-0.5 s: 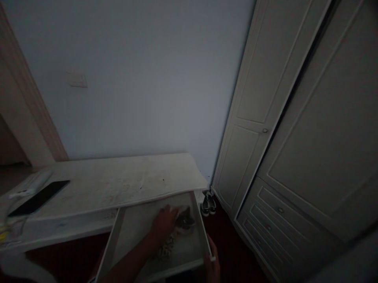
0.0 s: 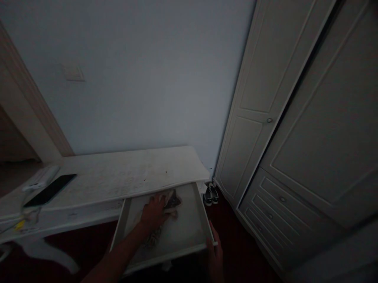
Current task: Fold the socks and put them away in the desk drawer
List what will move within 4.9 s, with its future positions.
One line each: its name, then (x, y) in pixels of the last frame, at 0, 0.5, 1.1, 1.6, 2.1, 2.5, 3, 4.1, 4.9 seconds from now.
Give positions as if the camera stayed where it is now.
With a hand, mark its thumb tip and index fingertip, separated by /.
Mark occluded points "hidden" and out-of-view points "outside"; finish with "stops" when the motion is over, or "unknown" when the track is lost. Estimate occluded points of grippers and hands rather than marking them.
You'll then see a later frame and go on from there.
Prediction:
cream and leopard-print cloth: (165, 211) (188, 215) (163, 241) (157, 219) (169, 210) (173, 202) (168, 199) (146, 234) (173, 202)
left hand: (167, 211)/(165, 196) (195, 207)/(193, 197) (160, 253)/(165, 234) (152, 221)/(157, 206) (161, 211)/(163, 197) (126, 229)/(130, 213) (122, 234)/(126, 217) stops

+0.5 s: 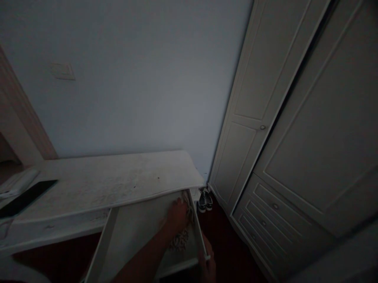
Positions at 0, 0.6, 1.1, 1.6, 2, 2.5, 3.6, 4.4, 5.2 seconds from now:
cream and leopard-print cloth: (181, 224) (152, 253) (146, 230) (160, 219) (165, 210) (159, 206) (134, 247) (164, 210) (125, 247)
left hand: (188, 215)/(186, 204) (148, 269)/(154, 246) (141, 232)/(148, 215) (151, 221)/(154, 204) (111, 242)/(116, 224) (106, 248)/(112, 228) stops

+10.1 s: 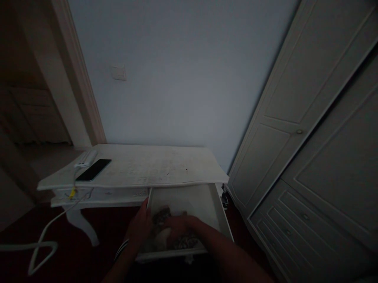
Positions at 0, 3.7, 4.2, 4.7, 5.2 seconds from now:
cream and leopard-print cloth: (167, 233) (177, 250) (197, 249) (177, 245) (194, 246)
right hand: (168, 248)/(158, 240) (174, 277)/(170, 240) (189, 271)/(186, 239) (168, 268)/(168, 238) (177, 260)/(181, 240)

